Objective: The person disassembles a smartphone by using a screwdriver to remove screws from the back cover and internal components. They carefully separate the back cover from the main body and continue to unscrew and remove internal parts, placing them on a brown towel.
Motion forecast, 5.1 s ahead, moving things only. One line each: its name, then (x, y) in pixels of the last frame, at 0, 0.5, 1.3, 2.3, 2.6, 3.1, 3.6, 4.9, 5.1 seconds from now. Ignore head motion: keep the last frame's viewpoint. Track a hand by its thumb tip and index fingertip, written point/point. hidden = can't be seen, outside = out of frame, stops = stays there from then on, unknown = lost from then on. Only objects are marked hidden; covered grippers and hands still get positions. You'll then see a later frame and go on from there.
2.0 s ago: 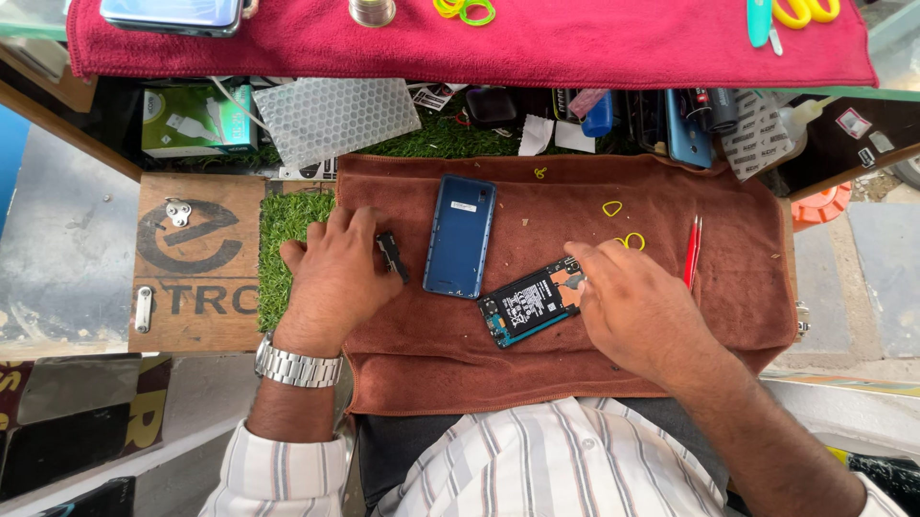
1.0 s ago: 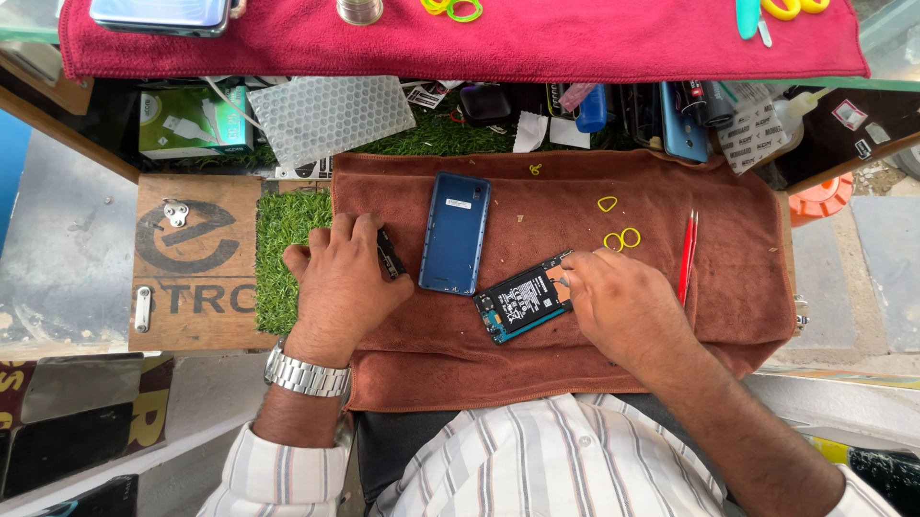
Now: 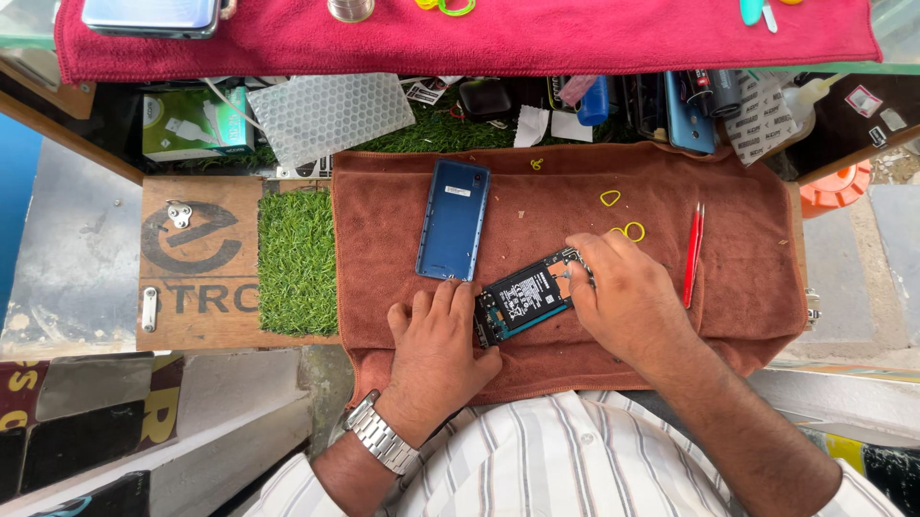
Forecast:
opened smartphone body with exposed battery: (532, 296) (532, 296) (532, 296) (545, 296) (543, 313) (574, 316) (571, 361) (596, 386) (596, 386)
silver precision screwdriver: (572, 271) (563, 275) (564, 265) (661, 240) stops
small black plastic phone cover piece: (484, 325) (490, 322) (495, 323) (502, 320) (524, 297) (567, 250) (583, 300) (611, 348) (612, 350)
left hand: (492, 357)/(468, 287) (501, 353)/(476, 285) (505, 353)/(480, 285) (502, 344)/(498, 282) (504, 339)/(532, 299) (550, 287)/(553, 236) (561, 311)/(566, 285) (586, 341)/(609, 342) (585, 343)/(611, 344)
right hand: (572, 270)/(571, 243) (569, 282)/(560, 258) (562, 277)/(564, 263) (658, 252)/(671, 232) (562, 319)/(562, 286) (594, 313)/(576, 298) (625, 327)/(622, 298) (646, 369)/(641, 338) (655, 372)/(629, 349)

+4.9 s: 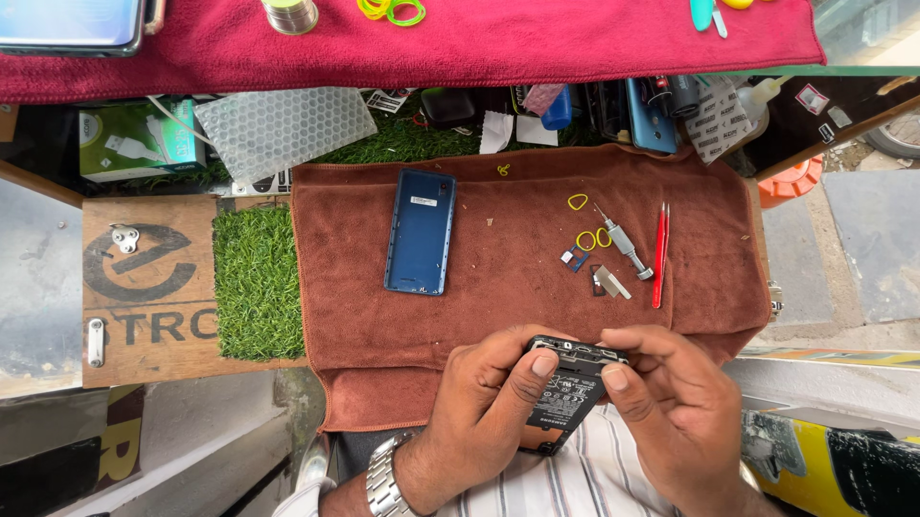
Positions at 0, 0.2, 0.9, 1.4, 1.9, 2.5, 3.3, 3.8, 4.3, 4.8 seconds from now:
opened smartphone body with exposed battery: (563, 395) (564, 395) (566, 399) (580, 381) (571, 385) (580, 382) (478, 325) stops
silver precision screwdriver: (622, 241) (622, 241) (622, 241) (622, 241) (622, 241) (622, 241) (622, 241) (629, 237) (653, 274) (579, 325)
small black plastic phone cover piece: (578, 355) (578, 358) (582, 363) (595, 363) (591, 363) (582, 379) (519, 305) (519, 291) stops
left hand: (549, 353)/(574, 351) (548, 355)/(576, 353) (546, 362)/(580, 353) (570, 404)/(589, 341) (576, 402)/(586, 347) (573, 387)/(583, 365) (516, 295)/(515, 269) (430, 255)/(431, 253) (434, 265)/(427, 261) (429, 268)/(427, 266)
right hand: (613, 374)/(608, 342) (622, 377)/(596, 354) (634, 380)/(601, 362) (638, 357)/(604, 335) (632, 362)/(602, 341) (605, 392)/(608, 367) (611, 279)/(631, 256) (644, 255)/(654, 258) (691, 255)/(671, 260) (589, 320)/(601, 289)

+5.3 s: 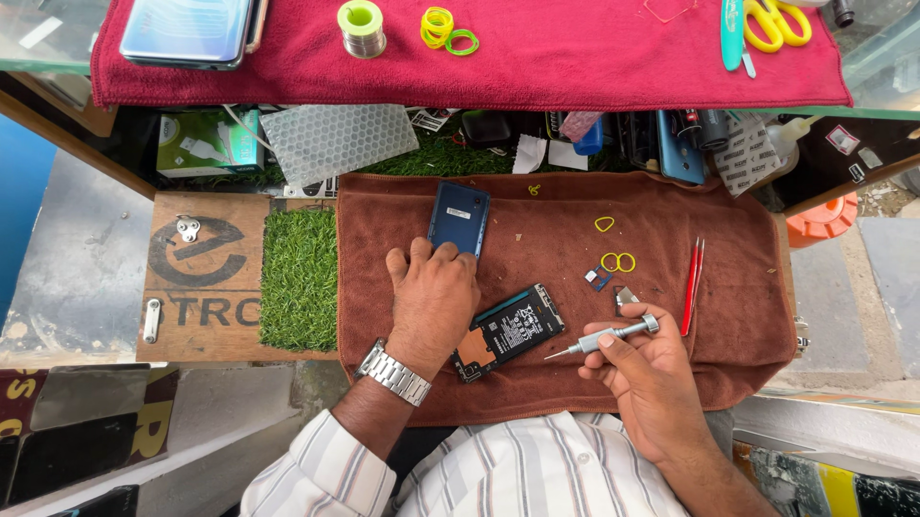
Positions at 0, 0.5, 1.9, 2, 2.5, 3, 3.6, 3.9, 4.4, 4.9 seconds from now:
silver precision screwdriver: (605, 339) (609, 340) (602, 336) (602, 336) (492, 288) (468, 277) (554, 266) (588, 257) (591, 264) (588, 267)
left hand: (468, 281)/(461, 274) (464, 279)/(452, 270) (452, 285)/(450, 285) (445, 274)/(445, 271) (420, 268)/(441, 249) (416, 265)/(438, 242) (512, 280)/(509, 260) (511, 262)/(509, 256) (481, 269)/(494, 242) (493, 274)/(495, 264)
right hand: (611, 339)/(625, 309) (615, 338)/(627, 311) (616, 336)/(626, 307) (615, 336)/(626, 307) (505, 297)/(512, 280) (487, 283)/(493, 268) (564, 269)/(575, 258) (594, 261)/(603, 251) (594, 270)/(603, 259) (590, 274)/(600, 261)

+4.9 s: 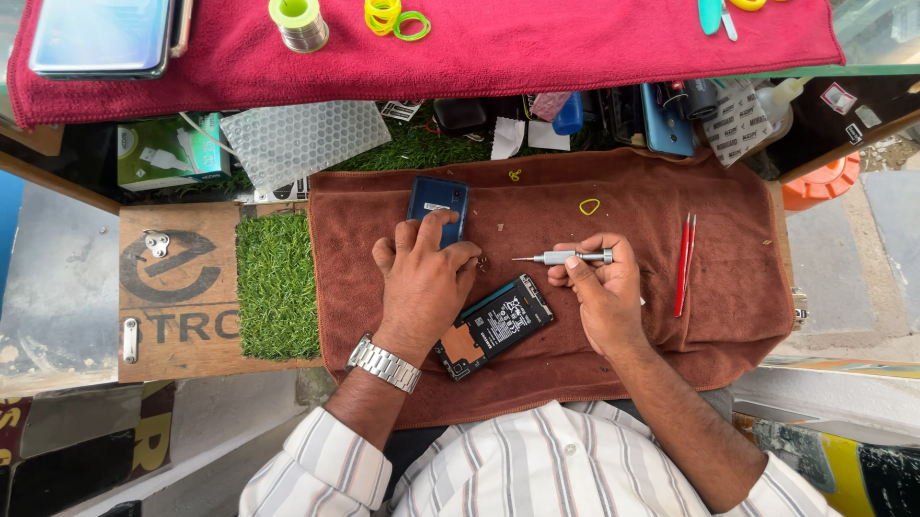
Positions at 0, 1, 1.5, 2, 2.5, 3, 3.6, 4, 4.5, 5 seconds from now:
silver precision screwdriver: (563, 257) (582, 292) (578, 294) (558, 293) (551, 291) (549, 284) (549, 285) stops
left hand: (472, 266)/(473, 255) (520, 303)/(519, 295) (528, 309)/(526, 301) (536, 314)/(533, 289) (525, 306)/(525, 277) (463, 257)/(465, 245) (472, 269)/(473, 263) stops
right hand: (573, 259)/(583, 245) (587, 294)/(598, 282) (583, 302)/(591, 284) (558, 301)/(568, 293) (561, 297)/(542, 280) (555, 281)/(546, 249) (555, 279)/(546, 251) (543, 274)/(539, 247) (543, 286)/(539, 263) (537, 281)/(544, 267)

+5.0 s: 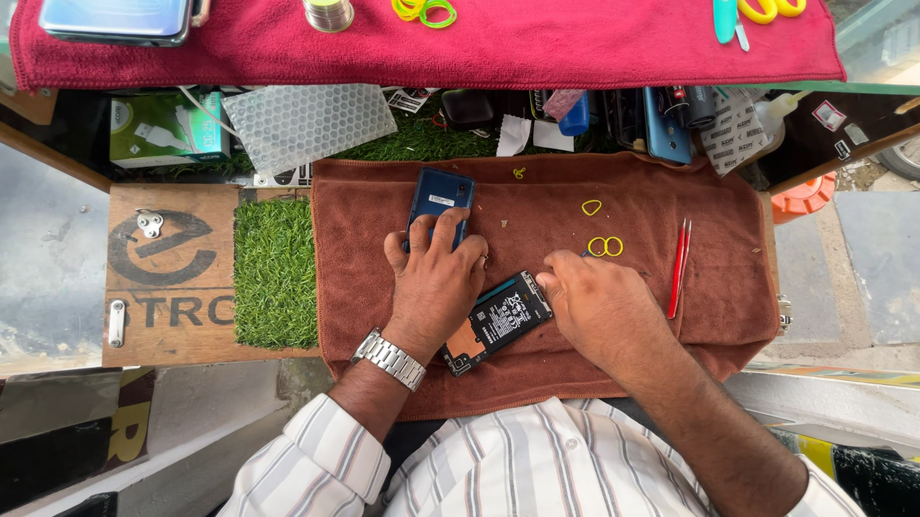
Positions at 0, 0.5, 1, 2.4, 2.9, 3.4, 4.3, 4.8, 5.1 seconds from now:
silver precision screwdriver: (549, 284) (549, 285) (555, 283) (574, 302) (577, 309) (578, 317) (559, 321) stops
left hand: (480, 264)/(479, 258) (483, 265)/(478, 261) (483, 254)/(475, 248) (527, 308)/(524, 301) (528, 314)/(527, 306) (535, 337)/(539, 317) (531, 327)/(534, 289) (473, 259)/(474, 247) (474, 264)/(486, 252)
right hand: (544, 279)/(552, 265) (551, 278)/(554, 273) (554, 287)/(547, 263) (568, 303)/(575, 277) (576, 317)/(577, 289) (582, 326)/(575, 301) (566, 335)/(555, 297) (565, 326)/(563, 290) (562, 321)/(566, 287)

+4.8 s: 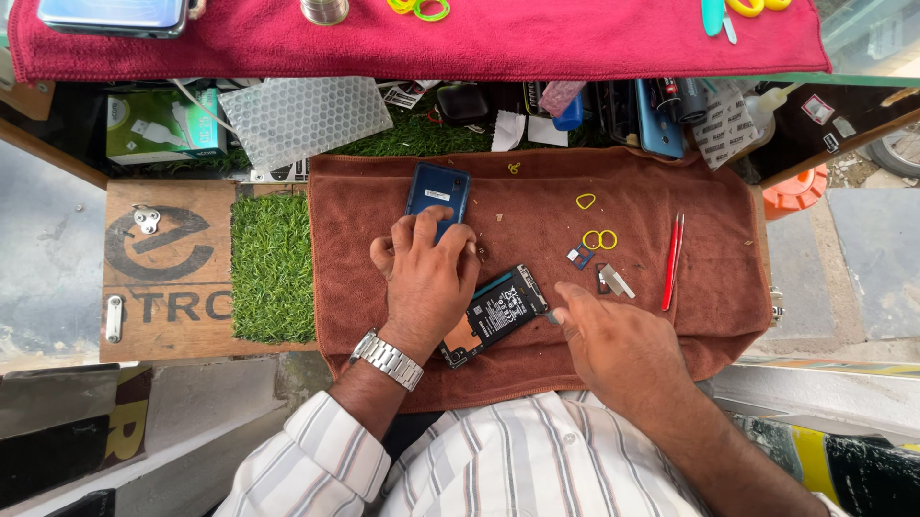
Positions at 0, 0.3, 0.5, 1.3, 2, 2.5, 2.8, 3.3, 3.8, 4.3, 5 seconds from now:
opened smartphone body with exposed battery: (492, 314) (492, 314) (492, 314) (492, 314) (492, 314) (492, 314) (492, 314) (511, 299) (510, 290) (523, 267) (500, 294)
silver precision screwdriver: (556, 316) (554, 314) (556, 314) (550, 310) (555, 311) (556, 310) (550, 309) (577, 309) (600, 309) (602, 333) (596, 298)
left hand: (470, 254)/(470, 243) (471, 260)/(483, 248) (472, 260)/(482, 250) (467, 257)/(482, 248) (482, 251)/(474, 245) (484, 252)/(471, 240) (509, 276)/(496, 242) (522, 339)/(517, 260) (521, 320)/(517, 280) (521, 302)/(522, 271) (517, 335)/(520, 279)
right hand: (562, 320)/(559, 284) (559, 314)/(562, 281) (561, 322)/(556, 283) (553, 317)/(546, 291) (562, 325)/(549, 293) (561, 320)/(551, 297) (551, 307)/(555, 289) (546, 320)/(540, 285) (635, 259)/(647, 254) (581, 285)/(590, 273) (609, 274)/(605, 251)

